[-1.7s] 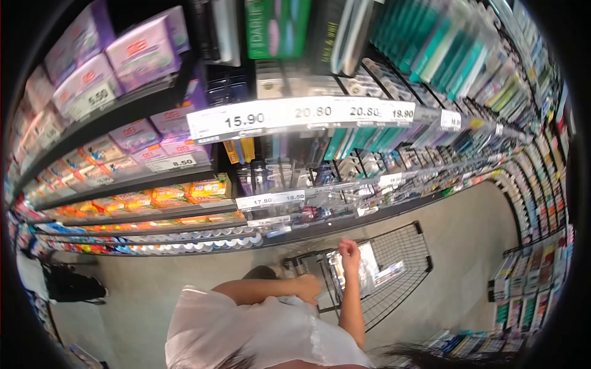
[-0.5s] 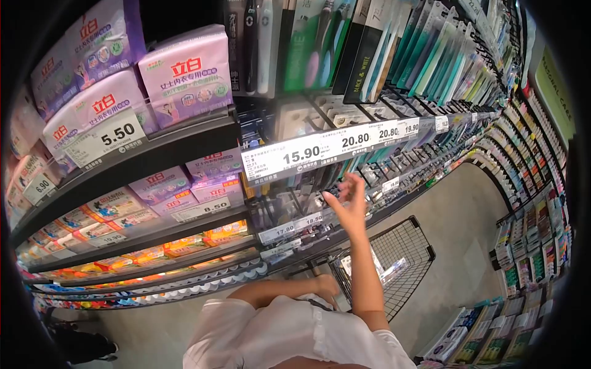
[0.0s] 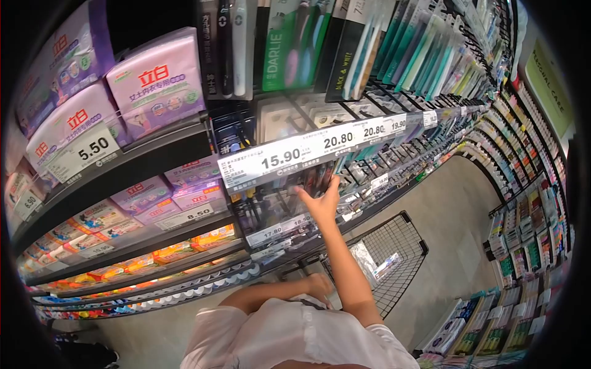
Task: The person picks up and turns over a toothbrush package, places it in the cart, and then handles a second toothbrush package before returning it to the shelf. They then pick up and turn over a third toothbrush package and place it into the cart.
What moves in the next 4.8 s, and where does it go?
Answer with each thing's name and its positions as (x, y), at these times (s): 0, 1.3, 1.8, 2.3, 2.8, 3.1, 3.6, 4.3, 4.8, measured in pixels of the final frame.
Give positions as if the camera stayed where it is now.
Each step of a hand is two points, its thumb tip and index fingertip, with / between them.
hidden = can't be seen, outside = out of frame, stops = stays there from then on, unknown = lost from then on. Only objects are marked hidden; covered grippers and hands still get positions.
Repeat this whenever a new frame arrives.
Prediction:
black toothbrush pack with red and blue brushes: (317, 175) (325, 186) (328, 190) (327, 188) (329, 189) (326, 192) (363, 238) (382, 276) (369, 265)
black wire shopping cart: (377, 263) (378, 267) (383, 264) (388, 259) (385, 261) (384, 261) (385, 259) stops
left hand: (327, 306)/(327, 291) (332, 310)/(326, 297) (338, 303)/(329, 295) (344, 291)/(349, 284) (334, 294)/(337, 289) (334, 295)/(336, 290) (339, 297)/(334, 292) (339, 296)/(335, 293) (340, 297)/(339, 291)
right hand: (298, 189)/(323, 176) (324, 210)/(323, 196) (335, 213)/(330, 201) (338, 214)/(330, 203) (342, 215)/(332, 204) (339, 219)/(332, 207) (368, 272)/(366, 261) (382, 281)/(381, 285) (371, 275)/(372, 276)

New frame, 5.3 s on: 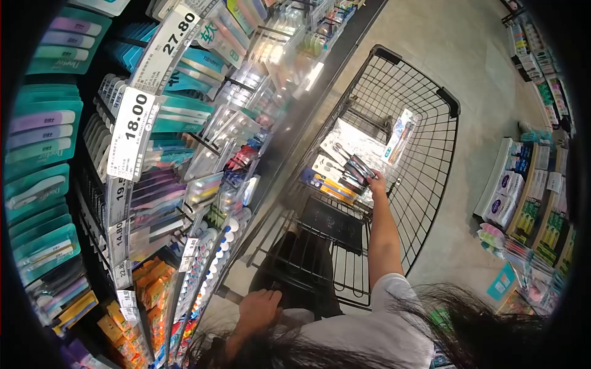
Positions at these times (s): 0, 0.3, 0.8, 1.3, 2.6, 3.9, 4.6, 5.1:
teal and white toothbrush pack: (44, 254) (44, 254) (44, 254) (44, 254) (54, 287) (372, 161) (365, 131) (361, 121)
black wire shopping cart: (365, 175) (363, 173) (351, 210) (313, 287) (300, 284) (371, 185) (375, 152) (378, 142)
left hand: (281, 308)/(277, 300) (281, 308)/(277, 299) (280, 313)/(276, 304) (277, 321)/(271, 310) (271, 311)/(268, 306) (278, 303)/(272, 302) (279, 294)/(274, 298) (282, 290)/(276, 294)
right hand: (366, 176)/(370, 169) (369, 177)/(374, 168) (343, 210)/(350, 204) (288, 231)/(293, 226) (78, 298)/(67, 276) (376, 178)/(381, 174) (376, 159)/(390, 156) (365, 194)/(370, 196)

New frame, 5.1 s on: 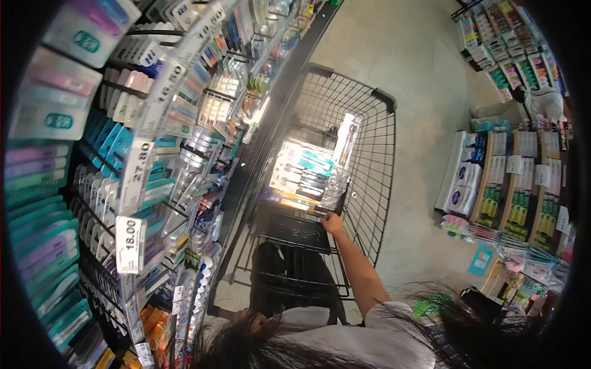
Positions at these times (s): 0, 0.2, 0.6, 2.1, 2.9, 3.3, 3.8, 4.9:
teal and white toothbrush pack: (309, 161) (309, 161) (309, 161) (314, 169) (319, 226) (274, 338) (253, 357) outside
black wire shopping cart: (321, 184) (316, 191) (310, 206) (325, 185) (329, 228) (312, 274) (293, 310) (282, 307)
left hand: (262, 318)/(258, 322) (263, 315)/(259, 319) (262, 311)/(257, 317) (268, 310)/(264, 314) (269, 317)/(265, 321) (275, 324)/(268, 324) (268, 336)/(259, 329) (255, 329)/(250, 324)
right hand: (320, 220)/(325, 221) (319, 235)/(326, 235) (322, 241)/(328, 236) (327, 182)/(331, 185) (325, 244)/(323, 226) (302, 304)/(303, 283) (291, 314)/(292, 304) (256, 333)/(262, 317)

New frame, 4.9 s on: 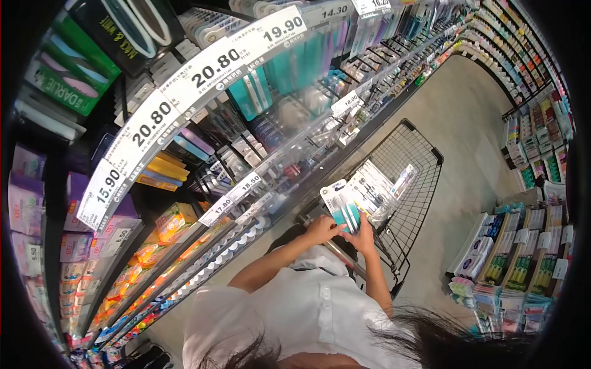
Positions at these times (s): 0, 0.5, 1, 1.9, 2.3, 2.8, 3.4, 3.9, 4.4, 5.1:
teal and white toothbrush pack: (342, 207) (339, 156) (317, 154) (392, 168) (482, 192) (415, 201) (352, 206) (311, 185) (314, 180) (306, 155)
black wire shopping cart: (380, 198) (386, 191) (391, 191) hidden hidden (391, 197) (410, 197) (395, 197) (396, 199) (385, 194)
right hand: (340, 233)/(356, 215) (331, 197)/(359, 161) (312, 205)/(344, 164) (439, 211)/(343, 201) (493, 252)/(423, 261) unknown

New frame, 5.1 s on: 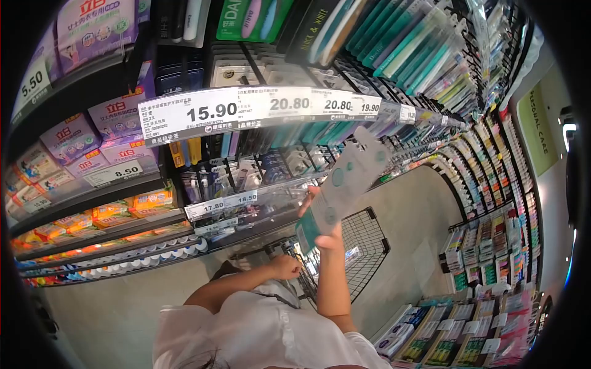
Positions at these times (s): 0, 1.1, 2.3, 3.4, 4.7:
black toothbrush pack with red and blue brushes: hidden hidden (314, 259) (327, 259) (289, 155)
teal and white toothbrush pack: (341, 189) (313, 145) hidden hidden hidden
left hand: (297, 274)/(293, 272) (297, 274)/(293, 272) (291, 289)/(287, 285) (295, 280)/(293, 277) (290, 279)/(287, 273)
right hand: (318, 239)/(312, 185) (291, 152)/(330, 136) (310, 273)/(322, 271) (318, 267)/(328, 270) (267, 174)/(299, 154)

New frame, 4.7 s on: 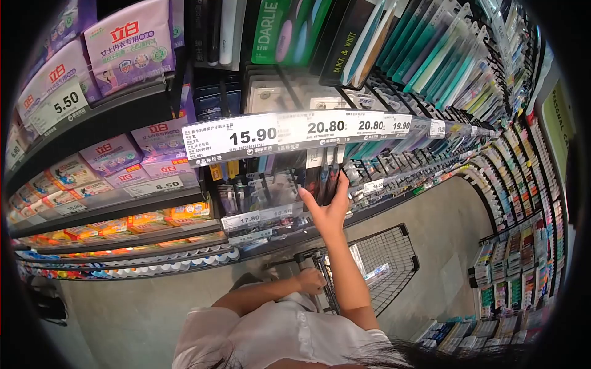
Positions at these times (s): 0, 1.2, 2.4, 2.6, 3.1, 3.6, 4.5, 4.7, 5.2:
black and white toothbrush pack: hidden hidden (327, 275) (328, 275) (331, 277) (368, 262) (288, 193) (287, 191) (287, 202)
black wire shopping cart: (365, 269) (363, 269) (364, 267) (364, 267) (368, 261) (368, 257) (368, 271) (368, 271) (371, 267)
left hand: (319, 290)/(317, 285) (321, 286)/(319, 281) (311, 302)/(310, 298) (313, 297)/(314, 293) (318, 289)/(317, 286) (318, 287)/(315, 283) (319, 285)/(319, 280) stops
right hand: (303, 190)/(334, 171) (299, 192)/(331, 170) (331, 287)/(342, 283) (331, 286)/(342, 281) (340, 286)/(342, 283) (362, 278)/(365, 276) (292, 221)/(306, 215) (291, 219)/(305, 214) (299, 238)/(319, 218)

